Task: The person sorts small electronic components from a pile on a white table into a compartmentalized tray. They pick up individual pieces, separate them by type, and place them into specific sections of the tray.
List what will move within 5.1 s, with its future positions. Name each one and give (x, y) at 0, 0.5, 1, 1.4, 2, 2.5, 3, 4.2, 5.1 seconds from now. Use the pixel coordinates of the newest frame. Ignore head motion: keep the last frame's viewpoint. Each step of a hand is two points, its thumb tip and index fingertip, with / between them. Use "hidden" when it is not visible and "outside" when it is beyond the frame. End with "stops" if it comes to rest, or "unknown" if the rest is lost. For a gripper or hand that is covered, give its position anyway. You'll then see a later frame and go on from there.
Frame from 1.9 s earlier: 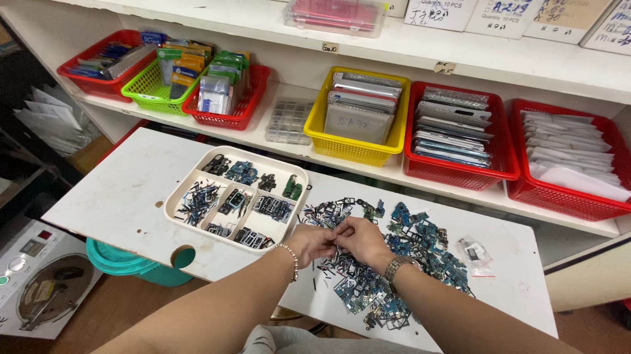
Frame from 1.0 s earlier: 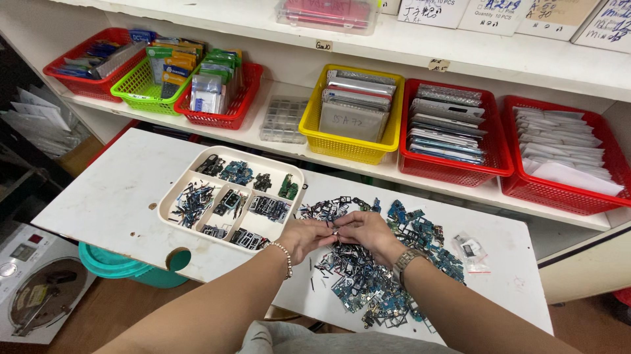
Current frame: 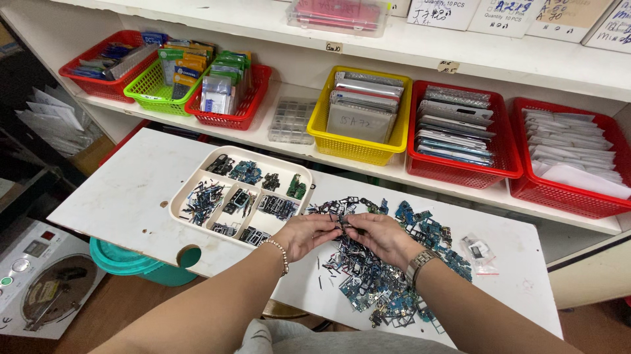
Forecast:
bunch of thin dark button strips: (342, 224) (341, 224) (340, 226) (318, 208) (294, 207) (314, 204) (289, 209) (215, 180) hidden
left hand: (332, 224)/(335, 221) (332, 222)/(334, 219) (331, 219)/(335, 218) (310, 206)/(310, 205) (297, 199)/(299, 199) (299, 197)/(304, 201) (264, 200)/(281, 203) (221, 188)/(221, 189) (226, 193)/(229, 197)
right hand: (352, 218)/(346, 220) (350, 217)/(342, 219) (342, 217)/(337, 220) (323, 200)/(323, 206) (323, 191)/(326, 198) (330, 182)/(315, 194) (310, 183)/(290, 201) (213, 179)/(217, 173) (238, 211)/(237, 211)

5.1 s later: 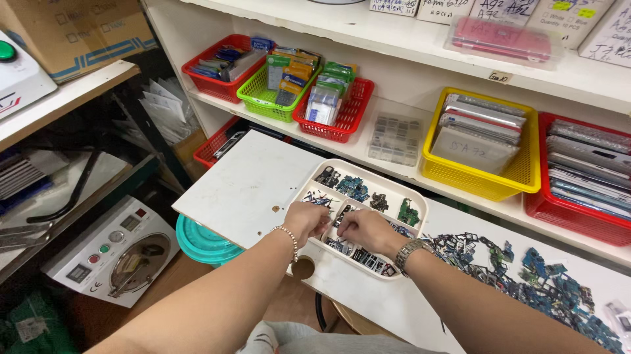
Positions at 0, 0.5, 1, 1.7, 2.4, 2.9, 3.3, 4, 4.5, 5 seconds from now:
left hand: (328, 212)/(329, 216) (323, 213)/(326, 217) (412, 241)/(411, 247) (428, 264)/(426, 267) (446, 254)/(444, 256) (455, 266)/(454, 269) (427, 249)/(427, 253) (370, 253)/(377, 247) (424, 245)/(424, 252) (437, 265)/(437, 268)
right hand: (345, 235)/(342, 234) (338, 224)/(339, 220) (429, 249)/(428, 253) (457, 273)/(464, 267) (464, 261)/(456, 266) (472, 262)/(471, 259) (453, 249)/(449, 244) (392, 262)/(394, 262) (471, 245)/(473, 242) (461, 288)/(465, 271)

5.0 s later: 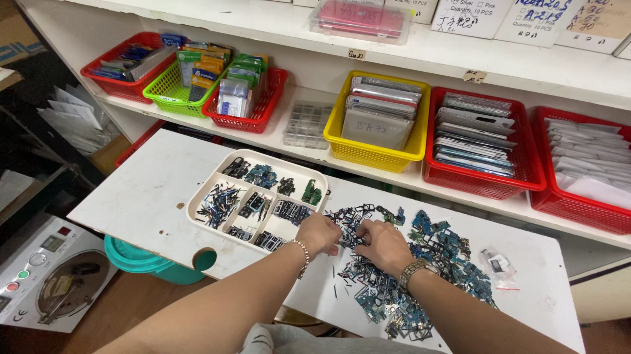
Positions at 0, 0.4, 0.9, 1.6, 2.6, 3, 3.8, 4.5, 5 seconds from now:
small dark SIM tray: hidden (358, 227) (351, 213) (270, 221) hidden hidden hidden hidden hidden
small silver-edged SIM tray: hidden hidden hidden hidden hidden hidden (393, 219) (357, 227) (285, 227)
left hand: (338, 234)/(340, 237) (349, 228)/(351, 229) (342, 210)/(346, 213) (254, 223)/(258, 229) (355, 235)/(355, 238) (369, 245)/(368, 247) (373, 233)/(377, 234) (349, 229)/(348, 233) (277, 228)/(276, 234)
right hand: (357, 252)/(361, 236) (362, 232)/(364, 223) (359, 215)/(357, 217) (276, 224)/(278, 215) (387, 241)/(389, 234) (387, 259)/(392, 245) (401, 220)/(395, 219) (366, 229)/(365, 229) (293, 220)/(292, 219)

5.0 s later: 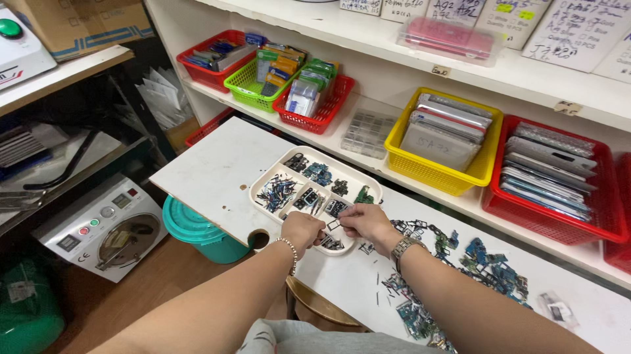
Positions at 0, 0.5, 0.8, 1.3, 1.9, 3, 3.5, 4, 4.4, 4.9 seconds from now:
small silver-edged SIM tray: (333, 225) (318, 224) hidden hidden hidden hidden hidden hidden hidden hidden
left hand: (324, 224)/(323, 230) (310, 218)/(313, 225) (336, 216)/(338, 220) (369, 228)/(370, 234) (361, 228)/(362, 234) (377, 261)/(374, 257) (385, 276)/(383, 263) (395, 275)/(391, 266) (388, 273)/(386, 270) (404, 242)/(404, 244)
right hand: (342, 220)/(340, 218) (322, 221)/(322, 220) (345, 215)/(347, 216) (406, 245)/(401, 241) (373, 253)/(373, 243) (393, 281)/(402, 256) (420, 260)/(421, 254) (413, 280)/(415, 265) (412, 277)/(413, 272) (415, 242)/(412, 246)

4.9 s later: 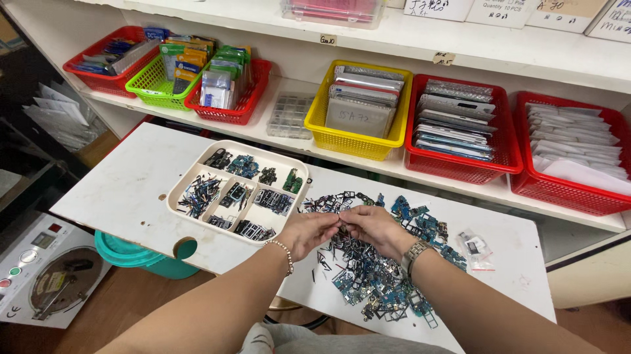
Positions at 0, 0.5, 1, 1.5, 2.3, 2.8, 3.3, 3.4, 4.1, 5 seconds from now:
few thin metal button strips: (339, 218) (342, 215) (345, 217) (334, 213) (253, 188) (209, 174) hidden hidden hidden hidden
left hand: (335, 217)/(336, 219) (336, 211)/(336, 213) (338, 212)/(338, 215) (332, 213)/(332, 213) (233, 180)/(234, 179) (199, 175)/(201, 177) (220, 166)/(225, 171) (246, 170)/(251, 174) (356, 228)/(364, 224) (351, 211)/(352, 217)
right hand: (343, 216)/(342, 220) (348, 215)/(344, 212) (351, 221)/(342, 215) (336, 206)/(332, 208) (235, 172)/(236, 174) (220, 170)/(215, 170) (223, 163)/(223, 165) (250, 167)/(249, 169) (381, 227)/(383, 224) (369, 212)/(366, 206)

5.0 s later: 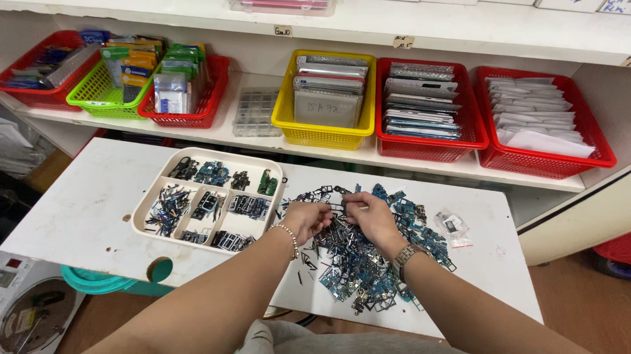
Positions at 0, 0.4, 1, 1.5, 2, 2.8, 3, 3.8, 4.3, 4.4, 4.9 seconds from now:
small black SIM tray: (337, 206) (315, 200) (251, 200) (238, 204) (240, 205) hidden hidden hidden hidden hidden hidden
thin silver phone part: hidden hidden hidden hidden hidden hidden hidden hidden (337, 214) (350, 210) (312, 202)
left hand: (329, 205)/(331, 210) (308, 208)/(308, 205) (228, 210)/(230, 215) (233, 210)/(238, 211) (234, 206)/(235, 212) (258, 181)/(255, 185) (297, 189)/(295, 194) (335, 230)/(331, 230) (329, 210)/(329, 213) (321, 203)/(325, 209) (301, 208)/(300, 204)
right hand: (346, 205)/(343, 199) (326, 202)/(322, 199) (262, 203)/(259, 199) (249, 209)/(240, 204) (250, 211)/(242, 207) (270, 197)/(268, 192) (327, 196)/(326, 195) (347, 246)/(347, 229) (344, 217)/(341, 216) (341, 215)/(340, 214) (322, 200)/(314, 200)

